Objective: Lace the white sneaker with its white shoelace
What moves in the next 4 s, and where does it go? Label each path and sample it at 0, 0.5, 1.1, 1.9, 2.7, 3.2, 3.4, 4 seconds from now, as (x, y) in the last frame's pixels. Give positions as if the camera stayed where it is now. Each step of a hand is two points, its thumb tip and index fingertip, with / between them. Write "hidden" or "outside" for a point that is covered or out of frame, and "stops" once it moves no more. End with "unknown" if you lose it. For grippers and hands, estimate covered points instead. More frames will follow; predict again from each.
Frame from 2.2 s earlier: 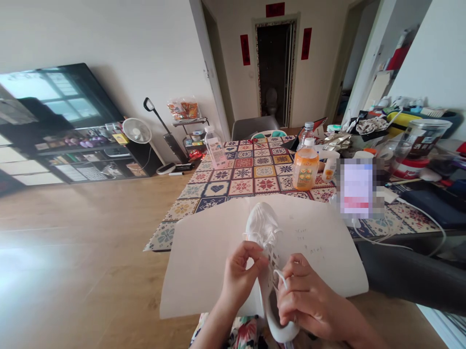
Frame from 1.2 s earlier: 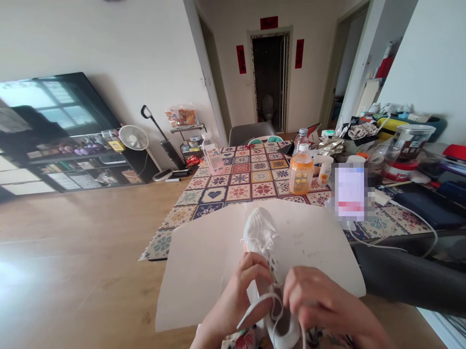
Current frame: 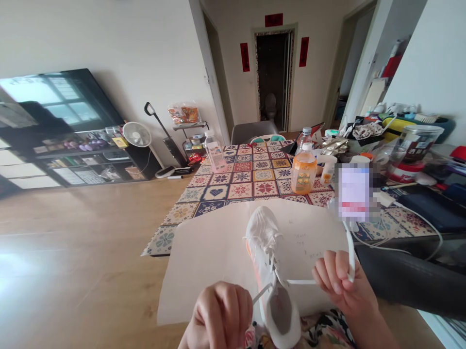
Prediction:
white shoelace: (280, 281) (280, 280) (280, 310) (277, 301) (279, 296) (276, 284) (274, 281) (272, 282)
left hand: outside outside (290, 329)/(288, 317) (283, 315)/(283, 323) (265, 286)/(262, 295) (239, 264)/(240, 276) (254, 278)/(252, 292) (248, 298)/(249, 302)
right hand: (345, 282)/(343, 290) (367, 283)/(361, 292) (300, 316)/(287, 319) (284, 305)/(283, 309) (304, 316)/(297, 320) (317, 267)/(316, 277) (287, 268)/(297, 283) (308, 306)/(307, 311)

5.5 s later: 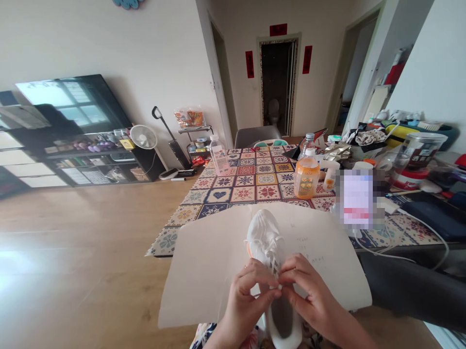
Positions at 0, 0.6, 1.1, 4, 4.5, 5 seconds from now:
white shoelace: (277, 284) (278, 285) (272, 274) (294, 298) (276, 285) (282, 296)
left hand: (284, 295)/(278, 292) (278, 288)/(271, 293) (260, 262)/(262, 269) (291, 322)/(289, 318) (283, 311)/(288, 307) (266, 289)/(265, 295)
right hand: (283, 288)/(278, 293) (284, 295)/(278, 298) (279, 321)/(288, 328) unknown

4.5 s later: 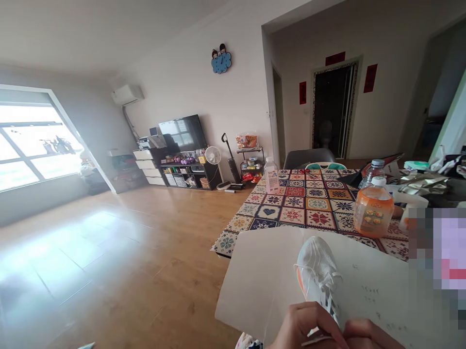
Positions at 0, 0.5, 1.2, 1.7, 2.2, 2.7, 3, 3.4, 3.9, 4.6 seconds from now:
white shoelace: (333, 320) (342, 335) (327, 319) (335, 319) (336, 322) (338, 318) (334, 315) (337, 325) (335, 315) (330, 311)
left hand: outside (323, 316)/(320, 325) (299, 308)/(297, 319) (305, 318)/(305, 330) (339, 332)/(335, 319) (335, 325)/(330, 335) (336, 322)/(337, 323) (337, 325)/(335, 328) (335, 316)/(331, 326) (313, 291)/(314, 300)

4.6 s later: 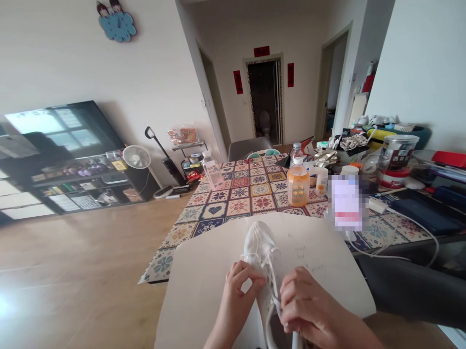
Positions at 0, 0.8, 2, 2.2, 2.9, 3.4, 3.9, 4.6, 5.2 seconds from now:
white shoelace: (273, 291) (278, 309) (279, 311) (276, 301) (281, 301) (276, 298) (278, 298) (279, 309) (279, 314)
left hand: (261, 278)/(262, 286) (266, 313)/(271, 314) outside outside outside outside unknown
right hand: (282, 319)/(287, 328) (298, 336)/outside (300, 344)/(302, 340) outside outside (294, 296)/(282, 304) (315, 319)/(310, 334) (290, 321)/(272, 311) (288, 309)/(284, 318)

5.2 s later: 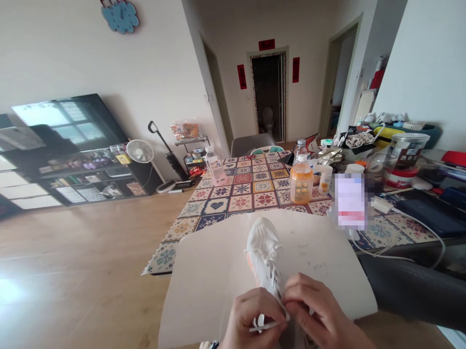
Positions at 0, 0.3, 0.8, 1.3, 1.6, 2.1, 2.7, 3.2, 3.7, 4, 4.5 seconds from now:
white shoelace: (280, 310) (277, 309) (279, 308) (277, 292) (276, 294) (278, 297) (278, 297) (279, 291) (279, 292) (278, 289) (280, 298)
left hand: (286, 321)/(286, 332) (277, 311)/(274, 318) (277, 316)/(274, 322) (217, 269)/(219, 279) (254, 291)/(254, 305) (254, 314)/(257, 318) (283, 311)/(279, 292) (285, 303)/(275, 309) (283, 303)/(281, 301) stops
right hand: (290, 305)/(285, 314) (285, 312)/(280, 316) (292, 324)/(284, 322) (337, 269)/(334, 285) (294, 291)/(307, 305) (312, 313)/(307, 318) (278, 302)/(281, 305) (284, 293)/(286, 300) (288, 297)/(278, 299) (290, 296)/(278, 293) (282, 303)/(284, 311)

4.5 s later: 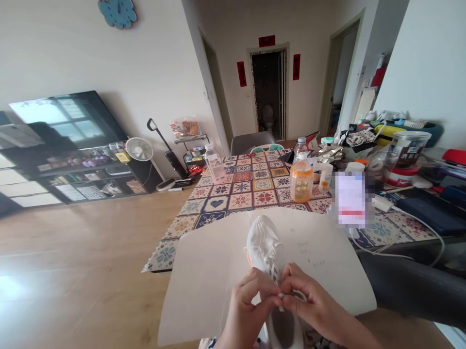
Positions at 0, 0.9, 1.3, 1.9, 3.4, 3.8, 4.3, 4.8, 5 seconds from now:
white shoelace: (280, 296) (274, 285) (274, 293) (280, 309) (283, 292) (282, 312) (280, 308) (281, 311) (282, 312)
left hand: (283, 296)/(280, 299) (267, 270)/(265, 272) (266, 278)/(261, 277) (266, 306)/(275, 298) outside (285, 322)/(280, 319) (291, 331)/(293, 343) (287, 320)/(285, 323) (281, 316)/(280, 321)
right hand: (281, 300)/(284, 308) (283, 317)/(285, 338) (281, 314)/(278, 304) (284, 340)/(283, 348) (352, 275)/(345, 292) (288, 334)/(275, 321) (289, 302)/(290, 314) (287, 318)/(282, 321) (297, 327)/(288, 326)

